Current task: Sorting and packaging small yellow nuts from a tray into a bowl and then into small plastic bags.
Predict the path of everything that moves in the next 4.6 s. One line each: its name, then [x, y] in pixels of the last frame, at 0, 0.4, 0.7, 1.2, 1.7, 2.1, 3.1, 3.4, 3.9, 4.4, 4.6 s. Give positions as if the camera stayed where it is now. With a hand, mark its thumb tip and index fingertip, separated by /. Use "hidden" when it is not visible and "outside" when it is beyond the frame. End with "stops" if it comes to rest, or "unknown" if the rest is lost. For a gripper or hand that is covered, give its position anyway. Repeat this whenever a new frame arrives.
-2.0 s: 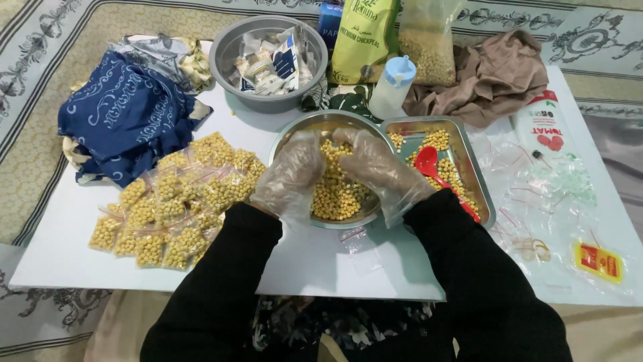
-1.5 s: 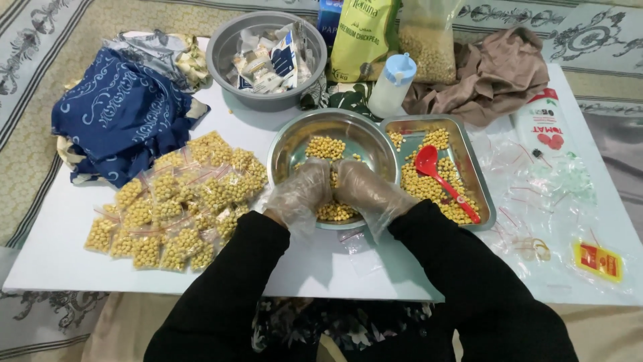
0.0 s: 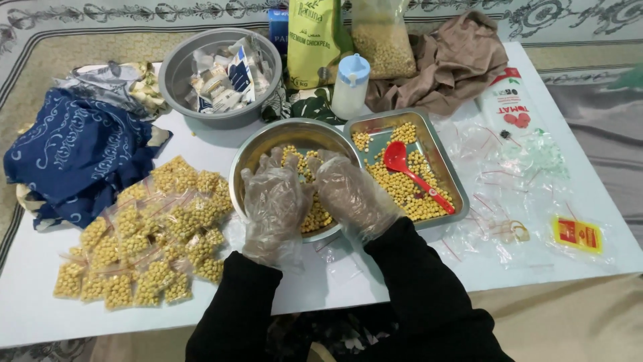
small clear zip bag: hidden hidden hidden hidden hidden hidden [530, 164] [529, 152] [337, 155] [298, 170] [296, 170]
left hand: [313, 189]/[294, 161] [317, 188]/[308, 170] [318, 189]/[307, 168] [328, 194]/[317, 170] [361, 185]/[351, 160] [514, 145]/[508, 131] [535, 161]/[530, 141] [524, 148]/[513, 141] [331, 149]/[326, 151] [288, 159]/[283, 172] [287, 160]/[281, 172]
right hand: [346, 169]/[327, 154] [325, 169]/[324, 157] [324, 183]/[317, 161] [348, 155]/[348, 142] [386, 140]/[387, 131] [542, 142]/[543, 136] [542, 160]/[541, 160] [539, 138]/[542, 139] [324, 147]/[330, 143] [316, 171]/[308, 160] [313, 175]/[301, 163]

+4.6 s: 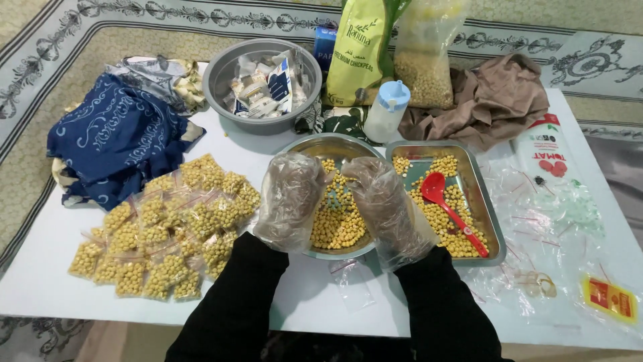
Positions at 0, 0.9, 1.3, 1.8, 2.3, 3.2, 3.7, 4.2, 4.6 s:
small clear zip bag: [337, 179] [330, 185] [330, 185] [329, 181] [329, 183] [330, 183] [331, 181] [334, 179] [320, 180]
left hand: [329, 168]/[321, 179] [328, 177]/[318, 183] [345, 195]/[334, 171] [340, 187]/[330, 182] [345, 192]/[331, 182] [339, 172]/[329, 168] [354, 189]/[340, 185] [347, 194]/[338, 171] [323, 181]/[315, 173]
right hand: [353, 186]/[344, 172] [339, 193]/[342, 157] [327, 191]/[346, 160] [331, 203]/[332, 160] [326, 201]/[330, 165] [337, 190]/[335, 179] [329, 195]/[331, 159] [338, 185]/[334, 169] [325, 228]/[328, 208]

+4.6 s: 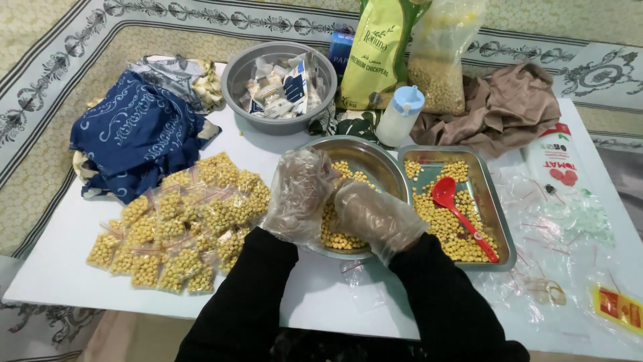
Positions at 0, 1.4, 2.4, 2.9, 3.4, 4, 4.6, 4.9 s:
left hand: [336, 181]/[328, 172] [350, 191]/[339, 178] [346, 170]/[330, 173] [349, 203]/[348, 187] [347, 177]/[337, 169] [346, 192]/[348, 183] [348, 173]/[332, 173] [343, 177]/[338, 170]
right hand: [336, 227]/[339, 207] [348, 185]/[347, 184] [332, 223]/[327, 185] [343, 170]/[340, 164] [374, 193]/[356, 187] [345, 169]/[338, 161] [349, 197]/[344, 180] [335, 202]/[337, 189]

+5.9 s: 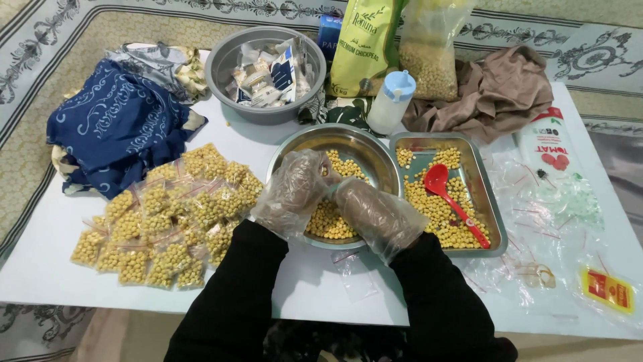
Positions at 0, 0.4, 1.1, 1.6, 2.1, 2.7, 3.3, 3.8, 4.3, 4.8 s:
left hand: [340, 174]/[329, 177] [337, 192]/[332, 178] [334, 166]/[323, 168] [343, 172]/[326, 166] [337, 181]/[329, 174] [334, 165]/[315, 163] [341, 184]/[336, 177] [332, 174]/[321, 159] [347, 184]/[335, 178] [340, 189]/[343, 167]
right hand: [343, 166]/[337, 164] [338, 170]/[335, 169] [348, 180]/[348, 169] [345, 183]/[339, 175] [337, 166]/[331, 164] [336, 209]/[329, 197] [340, 163]/[329, 161] [347, 190]/[340, 187] [337, 165]/[329, 164] [347, 165]/[339, 156]

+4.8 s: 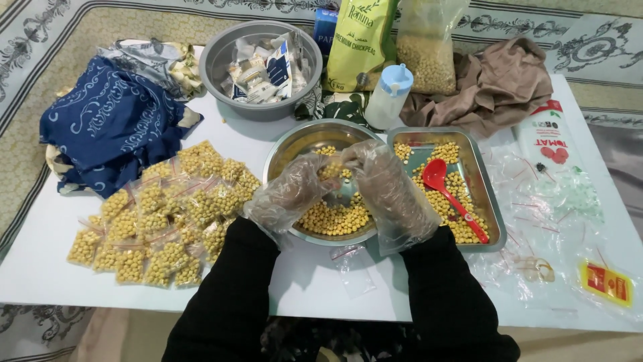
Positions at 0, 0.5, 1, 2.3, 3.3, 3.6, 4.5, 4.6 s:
left hand: [339, 187]/[342, 164] [341, 187]/[341, 163] [347, 185]/[341, 168] [334, 166]/[337, 163] [330, 156]/[327, 150] [341, 164]/[343, 156] [338, 160]/[337, 155] [335, 159]/[337, 152]
right hand: [346, 162]/[339, 153] [344, 156]/[341, 155] [340, 166]/[335, 167] [337, 164]/[334, 167] [348, 168]/[352, 169] [338, 166]/[331, 169] [341, 160]/[337, 160] [337, 159]/[334, 157]

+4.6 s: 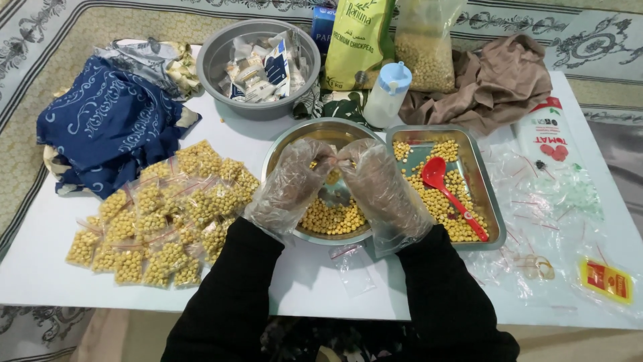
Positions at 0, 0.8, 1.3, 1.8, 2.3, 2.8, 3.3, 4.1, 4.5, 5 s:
left hand: [333, 158]/[335, 151] [332, 156]/[332, 148] [333, 159]/[335, 150] [329, 155]/[331, 146] [325, 149]/[324, 146] [328, 148]/[327, 146] [325, 147]/[322, 144] [328, 160]/[327, 152] [330, 161]/[333, 154] [330, 167]/[329, 160]
right hand: [336, 158]/[333, 156] [344, 157]/[344, 163] [346, 166]/[342, 165] [345, 161]/[341, 160] [362, 168]/[353, 158] [350, 186]/[341, 170] [339, 191]/[337, 184] [333, 154]/[339, 139] [332, 161]/[336, 157] [341, 165]/[342, 168]

